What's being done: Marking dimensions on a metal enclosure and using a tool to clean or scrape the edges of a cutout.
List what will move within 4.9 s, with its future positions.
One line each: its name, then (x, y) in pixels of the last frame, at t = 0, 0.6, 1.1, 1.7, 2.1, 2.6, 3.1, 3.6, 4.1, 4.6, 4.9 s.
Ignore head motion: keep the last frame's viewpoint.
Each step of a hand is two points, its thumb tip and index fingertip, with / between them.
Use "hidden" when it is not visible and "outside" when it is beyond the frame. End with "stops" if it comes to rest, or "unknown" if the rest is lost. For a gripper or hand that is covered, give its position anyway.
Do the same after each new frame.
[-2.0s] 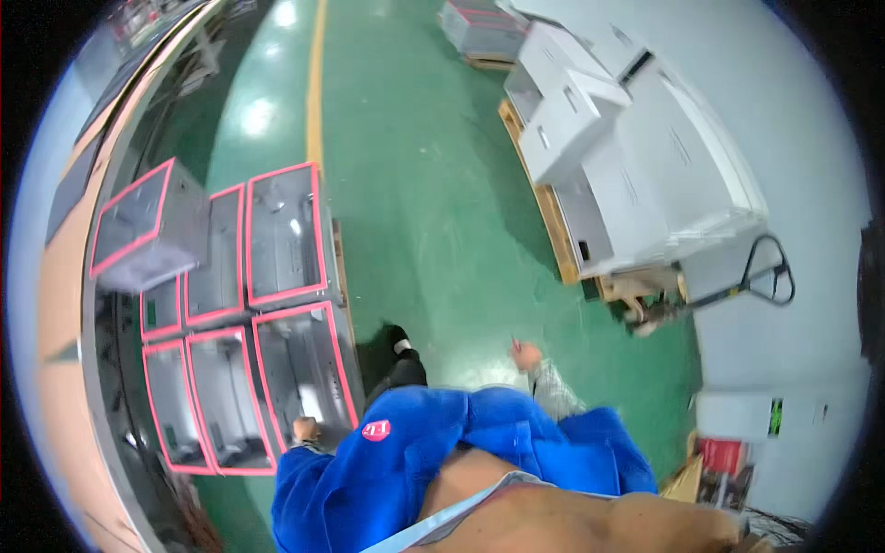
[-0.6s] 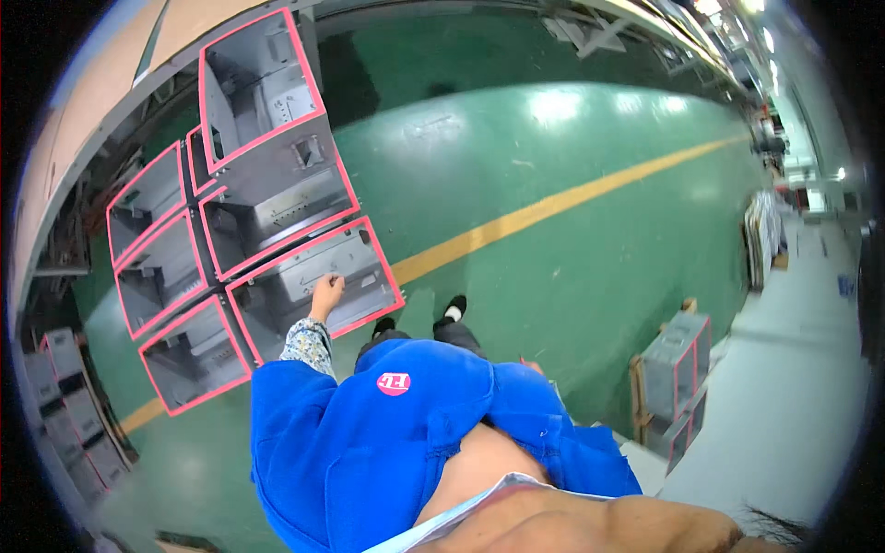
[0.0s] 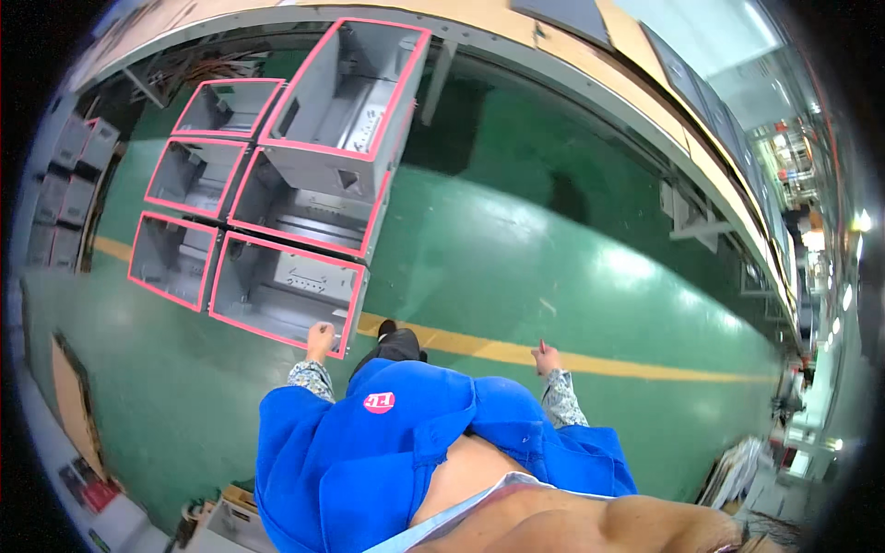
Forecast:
gray metal enclosure with pink rim: (346, 104) (346, 104) (350, 97) (354, 117) (350, 117) (358, 128) (390, 285) (349, 444) (272, 490) (169, 431) (116, 388)
pink-handled scraper: (542, 346) (502, 175) (403, 35) hidden hidden hidden hidden hidden hidden hidden hidden
left hand: (330, 325)/(332, 326) (326, 224)/(335, 226) (321, 194)/(331, 189) (324, 210)/(333, 201) (314, 201)/(324, 198) (322, 226)/(332, 218) (447, 436)/(429, 411) outside/(425, 539) outside (192, 536)/(192, 519) (120, 480)/(124, 466)
right hand: (531, 349)/(534, 353) (495, 182)/(494, 189) (400, 32)/(400, 36) (394, 65)/(395, 73) (400, 67)/(401, 73) (383, 51)/(384, 54) (380, 118)/(377, 120) (309, 268)/(306, 270) (248, 330)/(252, 326) (214, 290)/(217, 288) (176, 275)/(180, 271)

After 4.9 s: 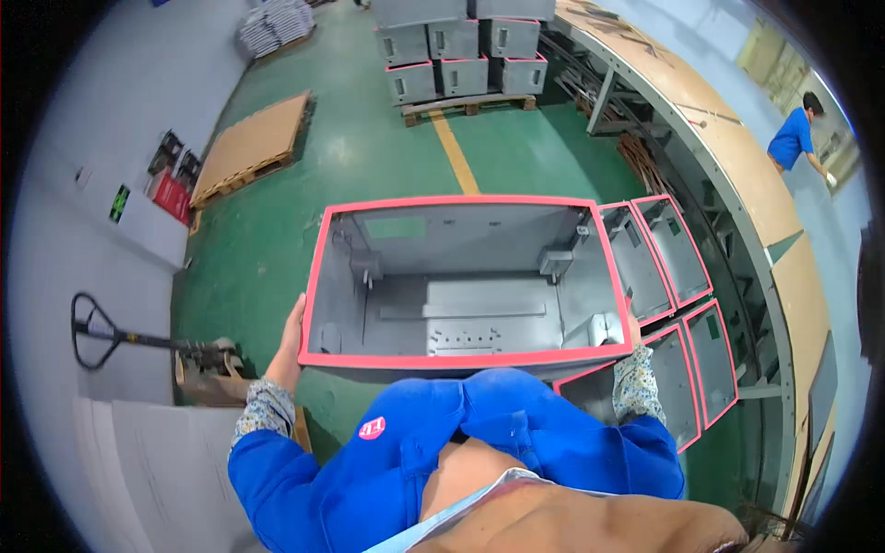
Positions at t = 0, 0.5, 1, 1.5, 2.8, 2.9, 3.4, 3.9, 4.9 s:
gray metal enclosure with pink rim: (463, 285) (497, 163) (530, 102) (584, 75) (622, 68) (622, 66) (617, 58) (619, 60) (611, 60)
left hand: (305, 298)/(325, 296) (388, 110)/(399, 124) (455, 50)/(463, 62) (528, 26)/(534, 37) (567, 22)/(573, 30) (565, 19)/(571, 27) (568, 17)/(572, 24) (555, 19)/(556, 21) (540, 36)/(549, 46)
right hand: (605, 322)/(604, 321) (597, 274)/(598, 276) (614, 204)/(613, 208) (642, 166)/(642, 171) (668, 143)/(669, 150) (671, 143)/(672, 149) (673, 129)/(676, 137) (677, 121)/(680, 129) (674, 103)/(680, 113)

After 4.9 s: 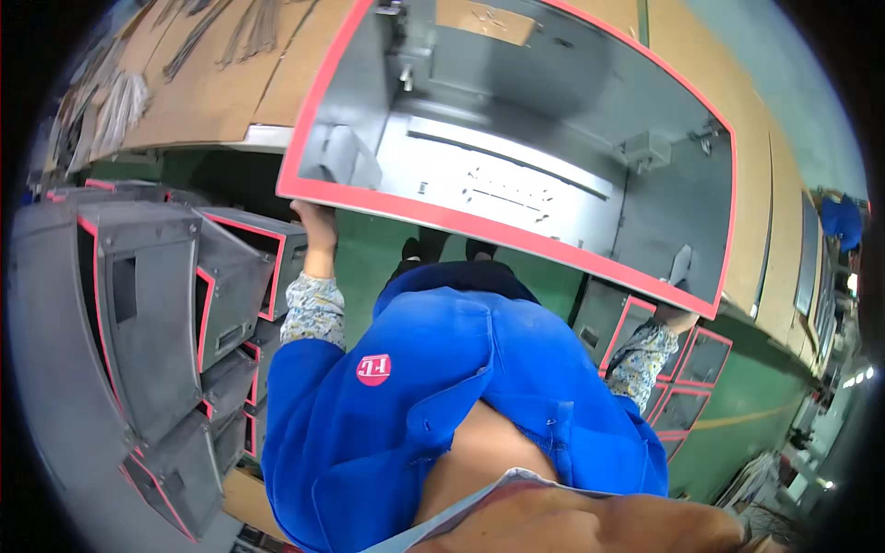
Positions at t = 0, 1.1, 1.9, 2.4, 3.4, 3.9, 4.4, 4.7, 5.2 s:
gray metal enclosure with pink rim: (519, 152) (534, 143) (523, 150) (535, 154) (494, 161) (445, 150) (445, 144) (447, 144) (483, 163)
pink-handled scraper: hidden hidden hidden hidden (628, 292) (619, 298) (615, 295) (607, 289) (576, 271)
left hand: (284, 198)/(316, 179) (338, 211)/(350, 172) (379, 188)/(380, 183) (390, 176)/(389, 174) (360, 174)/(368, 172) (334, 221)/(356, 203) (380, 171)/(373, 142) (377, 162)/(371, 134) (333, 174)/(355, 165)
right hand: (700, 281)/(698, 257) (721, 290)/(709, 262) (744, 317)/(729, 302) (746, 329)/(734, 315) (617, 245)/(632, 234) (618, 254)/(628, 243) (614, 252)/(623, 239) (604, 245)/(611, 232) (562, 238)/(566, 216)

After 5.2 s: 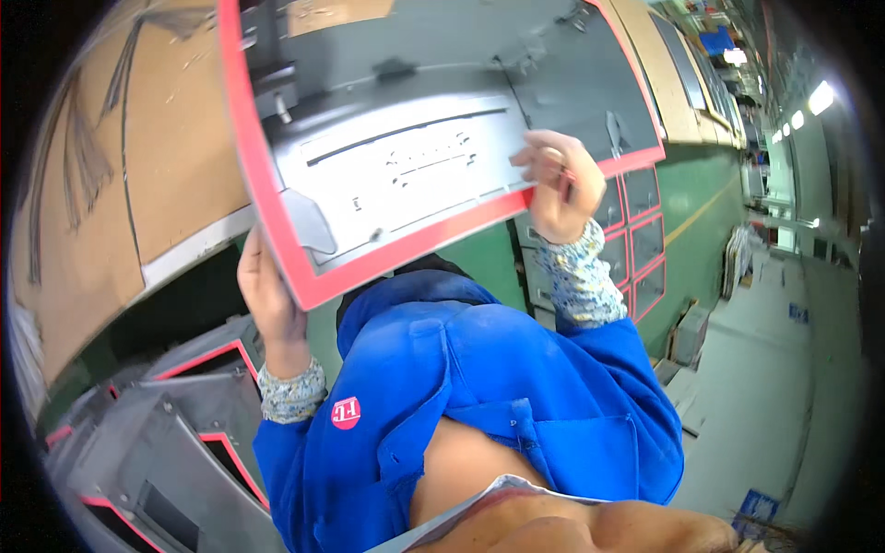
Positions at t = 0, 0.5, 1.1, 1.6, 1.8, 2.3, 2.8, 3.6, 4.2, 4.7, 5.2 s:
gray metal enclosure with pink rim: (429, 131) (462, 129) (543, 109) (505, 88) (529, 85) (531, 66) (486, 68) (471, 41) (433, 24) (442, 22) (517, 31)
pink-handled scraper: (567, 180) (507, 203) (696, 196) (666, 160) (669, 134) outside outside outside (560, 109) (595, 137) (597, 115)
red-handled metal file: hidden hidden hidden hidden hidden hidden hidden hidden (552, 102) (580, 126) (616, 95)
left hand: (272, 238)/(284, 214) (257, 285)/(244, 244) (229, 254)/(215, 224) (210, 304)/(209, 281) (223, 284)/(220, 250) (265, 228)/(265, 183) (301, 44)/(298, 61) (376, 15)/(323, 7) (249, 28)/(222, 43) (244, 36)/(232, 42) (334, 29)/(302, 10)
right hand: (537, 160)/(530, 138) (501, 168)/(511, 158) (689, 163)/(676, 150) (663, 143)/(645, 128) (666, 117)/(649, 108) outside outside outside (557, 109)/(559, 110) (584, 136)/(580, 144) (600, 106)/(590, 98)

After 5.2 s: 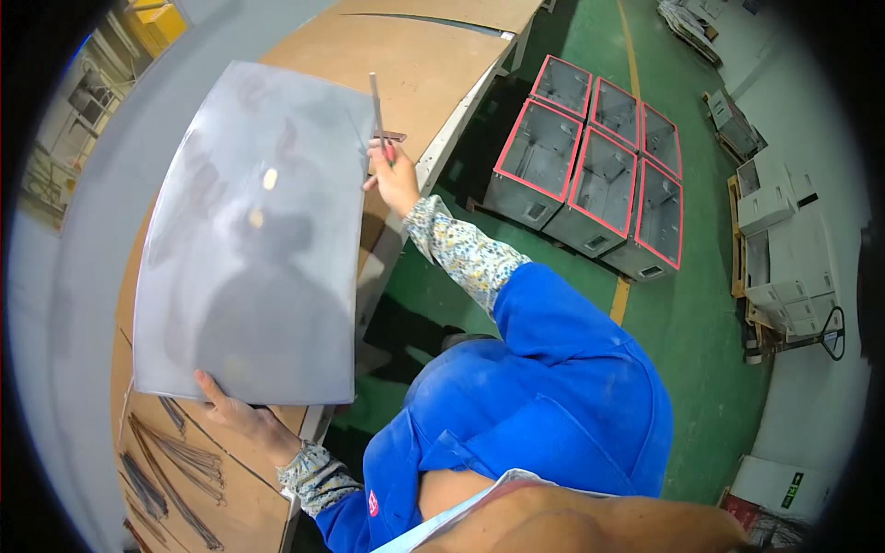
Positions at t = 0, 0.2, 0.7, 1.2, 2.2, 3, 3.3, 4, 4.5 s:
gray metal enclosure with pink rim: (256, 235) (265, 254) (247, 307) (246, 318) (257, 347) stops
pink-handled scraper: (390, 151) (375, 156) (315, 269) (260, 307) (236, 420) (196, 413) (199, 409) (196, 422) (198, 433)
red-handled metal file: (379, 122) (350, 143) (254, 233) (207, 285) (227, 408) (205, 407) (209, 409) (208, 424) (209, 427)
left hand: (201, 373)/(191, 361) (220, 371)/(204, 367) (233, 356)/(219, 357) (167, 367)/(152, 358) (139, 333)/(159, 334) (132, 349)/(155, 348) stops
right hand: (378, 148)/(374, 147) (363, 157)/(360, 153) (292, 269)/(278, 264) (248, 295)/(229, 285) (240, 427)/(228, 395) (200, 431)/(213, 385) (201, 428)/(213, 380) (202, 439)/(214, 387) (200, 441)/(211, 388)

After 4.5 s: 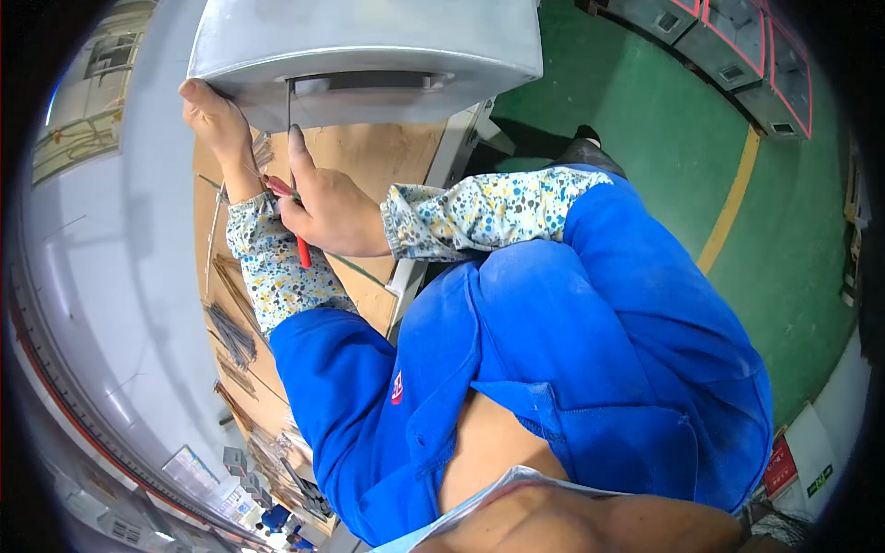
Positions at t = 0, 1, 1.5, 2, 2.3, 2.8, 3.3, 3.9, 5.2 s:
gray metal enclosure with pink rim: (366, 58) (369, 64) (364, 64) (358, 63) (358, 62) (361, 65) (349, 64) (332, 61) (322, 39)
pink-handled scraper: (277, 185) (354, 181) (277, 156) (255, 144) (258, 145) (269, 168) outside hidden hidden
red-handled metal file: (295, 173) (334, 160) (292, 157) (275, 164) (279, 168) (288, 169) (401, 59) (381, 30) (383, 14)
left hand: (180, 86)/(216, 97) (185, 86)/(222, 89) (184, 89)/(221, 92) (180, 100)/(227, 87) (179, 99)/(228, 83) (180, 98)/(221, 99) (217, 82)/(221, 72) (292, 98)/(181, 112) (279, 98)/(178, 96)
right hand: (279, 194)/(301, 120) (351, 197)/(335, 151) (278, 173)/(302, 113) (254, 167)/(281, 115) (259, 173)/(283, 130) (277, 188)/(299, 119) (360, 5)/outside outside outside

